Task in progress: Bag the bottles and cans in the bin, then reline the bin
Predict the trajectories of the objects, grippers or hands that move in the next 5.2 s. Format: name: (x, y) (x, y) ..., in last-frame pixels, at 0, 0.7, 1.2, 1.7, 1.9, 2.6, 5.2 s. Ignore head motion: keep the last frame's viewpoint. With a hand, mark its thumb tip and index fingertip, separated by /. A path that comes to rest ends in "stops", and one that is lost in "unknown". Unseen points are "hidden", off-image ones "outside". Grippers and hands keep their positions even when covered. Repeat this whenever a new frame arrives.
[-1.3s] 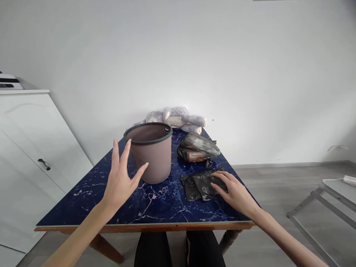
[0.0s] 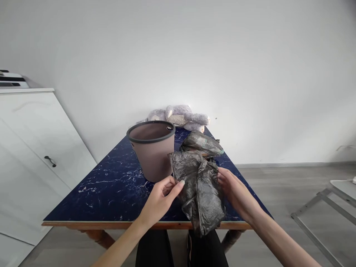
mauve plastic waste bin: (153, 151) (153, 151) (153, 151) (153, 151) (153, 151) (153, 151) (163, 148)
black bin liner: (199, 189) (189, 200) (196, 204) (192, 209) (195, 205) (230, 200) hidden
left hand: (185, 183)/(179, 195) (152, 173)/(149, 189) (132, 158)/(134, 168) (160, 171)/(154, 187) (180, 178)/(170, 197) (187, 230)/(187, 205) (145, 157)/(142, 131)
right hand: (219, 169)/(213, 173) (228, 183)/(230, 172) (256, 231)/(252, 219) (241, 231)/(234, 210) (210, 208)/(209, 175) (246, 152)/(235, 143) unknown

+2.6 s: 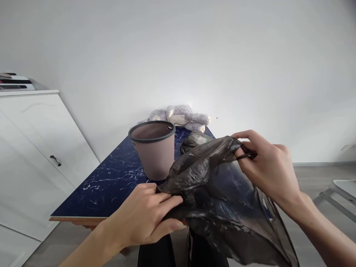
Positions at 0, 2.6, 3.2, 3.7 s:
mauve plastic waste bin: (154, 151) (163, 147) (186, 170) (168, 159)
black bin liner: (225, 197) hidden hidden (203, 175)
left hand: (184, 223)/(185, 201) (146, 156)/(142, 132) (170, 173)/(178, 147) (148, 154)/(149, 131)

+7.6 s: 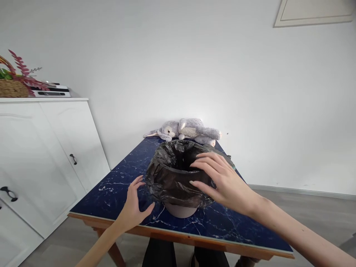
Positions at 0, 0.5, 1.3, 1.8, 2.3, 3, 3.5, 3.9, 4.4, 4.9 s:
mauve plastic waste bin: (181, 184) (218, 193) (249, 179) stops
black bin liner: (181, 173) (218, 181) (256, 171) stops
black bag for bottles and cans: (226, 160) (226, 160) (226, 160) (204, 156) (199, 156) (196, 155) (190, 162) (191, 163) (190, 166) (189, 167)
left hand: (151, 199)/(146, 184) (144, 192)/(144, 190) (146, 192)/(145, 189) (145, 192)/(145, 190) (146, 192)/(145, 190) (146, 192)/(145, 191) (152, 192)/(154, 190) (179, 177)/(182, 174) (176, 177)/(175, 177) (174, 175)/(172, 177)
right hand: (195, 182)/(193, 168) (235, 189)/(232, 184) (219, 202)/(210, 193) (196, 176)/(192, 172) (193, 174)/(192, 163) (198, 175)/(197, 170) (186, 182)/(181, 175) (188, 179)/(186, 175) (200, 170)/(196, 172) (188, 177)/(188, 175)

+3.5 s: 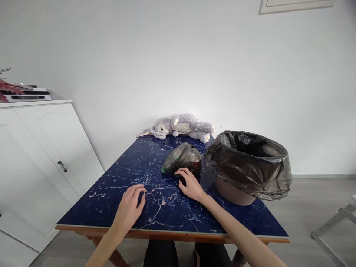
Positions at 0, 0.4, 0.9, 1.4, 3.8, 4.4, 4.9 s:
black bag for bottles and cans: (182, 160) (183, 161) (182, 164) (181, 165) (175, 168) (175, 168) (170, 172)
left hand: (146, 195)/(148, 193) (173, 176)/(176, 173) (170, 176)/(170, 177) (168, 174)/(166, 177) (142, 176)/(146, 175) (167, 174)/(171, 165) unknown
right hand: (181, 180)/(175, 174) (183, 177)/(181, 173) (194, 167)/(191, 169) (183, 175)/(183, 173) (182, 185)/(182, 179) (182, 183)/(184, 180) (181, 172)/(183, 176)

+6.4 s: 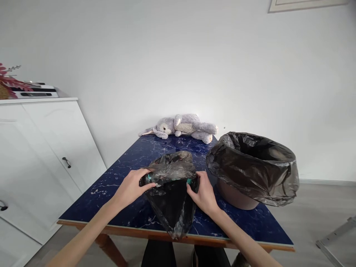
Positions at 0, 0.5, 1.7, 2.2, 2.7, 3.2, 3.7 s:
clear water bottle with teal cap: (169, 179) (169, 180) (88, 174) (110, 168) stops
left hand: (157, 183)/(154, 172) (158, 185)/(161, 176) (98, 176)/(101, 164) (121, 168)/(109, 165) (121, 178)/(107, 172) (171, 214)/(176, 195) (161, 226)/(155, 200)
right hand: (189, 183)/(193, 176) (172, 187)/(160, 179) (183, 214)/(175, 210) (187, 190)/(181, 179) unknown

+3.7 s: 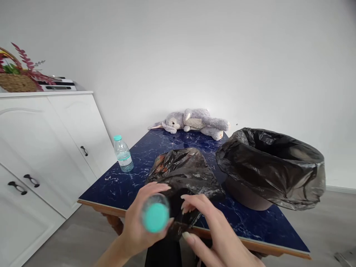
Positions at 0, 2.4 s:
clear water bottle with teal cap: (155, 212) (128, 148)
left hand: (168, 213)/(163, 190) (186, 198)/(182, 167)
right hand: (187, 229)/(179, 200) (192, 174)/(194, 163)

